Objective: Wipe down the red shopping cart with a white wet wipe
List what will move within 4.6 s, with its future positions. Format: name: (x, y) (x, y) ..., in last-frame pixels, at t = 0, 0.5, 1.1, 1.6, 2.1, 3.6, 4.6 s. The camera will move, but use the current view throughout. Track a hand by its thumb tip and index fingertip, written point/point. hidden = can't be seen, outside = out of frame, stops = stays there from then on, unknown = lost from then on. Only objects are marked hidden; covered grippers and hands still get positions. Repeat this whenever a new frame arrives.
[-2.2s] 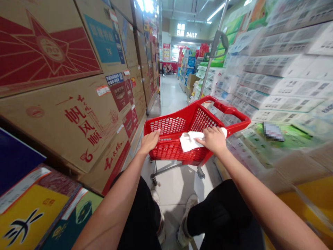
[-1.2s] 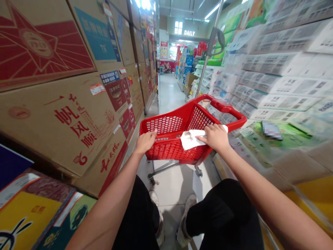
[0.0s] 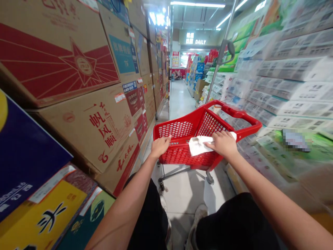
white wet wipe: (202, 144) (176, 149) (208, 144) (177, 149) (208, 142) (176, 150) (180, 150)
right hand: (206, 143)/(214, 140) (175, 148)/(181, 147) (212, 142)/(220, 140) (177, 150)/(186, 147) (209, 138)/(218, 138) (177, 147)/(183, 147) (183, 147)/(190, 146)

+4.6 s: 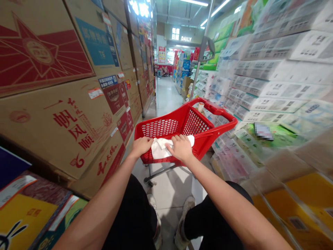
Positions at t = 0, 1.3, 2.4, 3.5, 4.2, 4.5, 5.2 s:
red shopping cart: (180, 135) (174, 138) (168, 142) (175, 144) stops
white wet wipe: (164, 147) (189, 132) (202, 122) (192, 101) (187, 116) (177, 107) (174, 122)
left hand: (152, 139)/(151, 145) (170, 137)/(167, 143) (154, 135)/(153, 141) (169, 86)/(168, 88) (161, 95)/(161, 96) (151, 90)/(151, 87) (173, 95)/(178, 92)
right hand: (167, 144)/(174, 143) (197, 128)/(197, 132) (212, 115)/(208, 118) (235, 80)/(224, 93) (202, 79)/(204, 89) (203, 82)/(206, 88) (177, 93)/(174, 95)

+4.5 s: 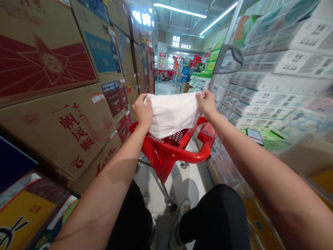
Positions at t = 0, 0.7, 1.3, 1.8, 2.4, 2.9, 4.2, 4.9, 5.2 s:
white wet wipe: (173, 113) (169, 127) (179, 121) (185, 113) (191, 110) (192, 108) (177, 124) (187, 125) (203, 123)
left hand: (149, 98)/(150, 95) (169, 103)/(173, 100) (172, 111)/(166, 103) (181, 114)/(181, 111) (178, 125)/(180, 118) (185, 121)/(181, 118) (176, 115)/(175, 116) (182, 99)/(185, 113) (191, 109)/(189, 109)
right hand: (197, 92)/(200, 96) (172, 102)/(170, 104) (175, 97)/(179, 98) (178, 90)/(183, 90) (193, 71)/(198, 79) (202, 73)/(201, 82) (202, 104)/(204, 95) (199, 126)/(194, 118) (207, 113)/(205, 117)

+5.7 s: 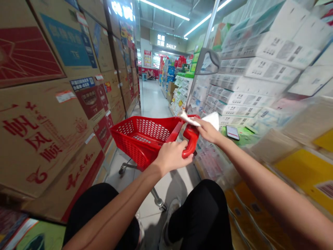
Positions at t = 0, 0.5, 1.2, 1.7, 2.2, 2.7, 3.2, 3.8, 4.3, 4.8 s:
white wet wipe: (200, 120) (178, 126) (189, 125) (184, 128) (170, 127) (166, 128) (180, 125) (174, 126) (182, 127) (175, 129)
left hand: (190, 155)/(184, 149) (155, 143)/(151, 146) (150, 129)/(145, 136) (155, 138)/(141, 134) (157, 137)/(144, 133) (156, 137)/(143, 133) (156, 138)/(143, 133) (155, 137)/(144, 133) (156, 139)/(142, 133) (157, 137)/(146, 133)
right hand: (198, 125)/(191, 118) (180, 133)/(172, 126) (180, 126)/(177, 121) (170, 131)/(168, 123) (169, 127)/(166, 126) (159, 132)/(156, 125) (186, 126)/(184, 129) (164, 130)/(161, 125) (186, 129)/(181, 127) (163, 127)/(162, 124)

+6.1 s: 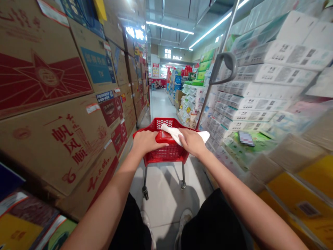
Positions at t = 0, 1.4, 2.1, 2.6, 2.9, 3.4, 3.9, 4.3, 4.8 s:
white wet wipe: (182, 135) (184, 134) (196, 132) (195, 132) (192, 131) (190, 137) (193, 138) (192, 136) (193, 135)
right hand: (180, 136)/(177, 130) (181, 139)/(178, 132) (190, 134)/(191, 136) (194, 132)/(193, 136) (199, 132)/(194, 135) (187, 144)/(185, 136) (187, 142)/(186, 137) (194, 138)/(192, 138) (193, 136)/(194, 140)

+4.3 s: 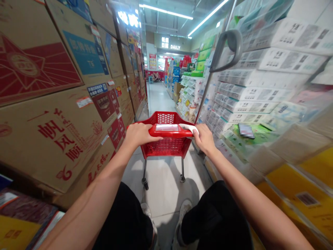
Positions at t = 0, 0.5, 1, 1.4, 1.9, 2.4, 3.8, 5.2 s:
red shopping cart: (166, 135) (166, 136) (163, 139) (159, 139) (164, 138) (164, 143) (165, 143) (167, 140)
white wet wipe: (191, 129) (192, 128) (179, 136) (189, 137) (168, 141) (170, 146) (194, 149) (172, 146)
left hand: (163, 138)/(151, 132) (161, 137)/(150, 133) (151, 129)/(151, 127) (172, 141)/(164, 137) (151, 144)/(146, 143) (162, 145)/(155, 141) (156, 144)/(149, 141) (155, 140)/(151, 140)
right hand: (194, 131)/(191, 132) (192, 129)/(193, 133) (180, 136)/(177, 141) (201, 129)/(194, 129) (168, 136)/(165, 139) (168, 144)/(168, 145) (190, 149)/(191, 147) (157, 139)/(157, 142)

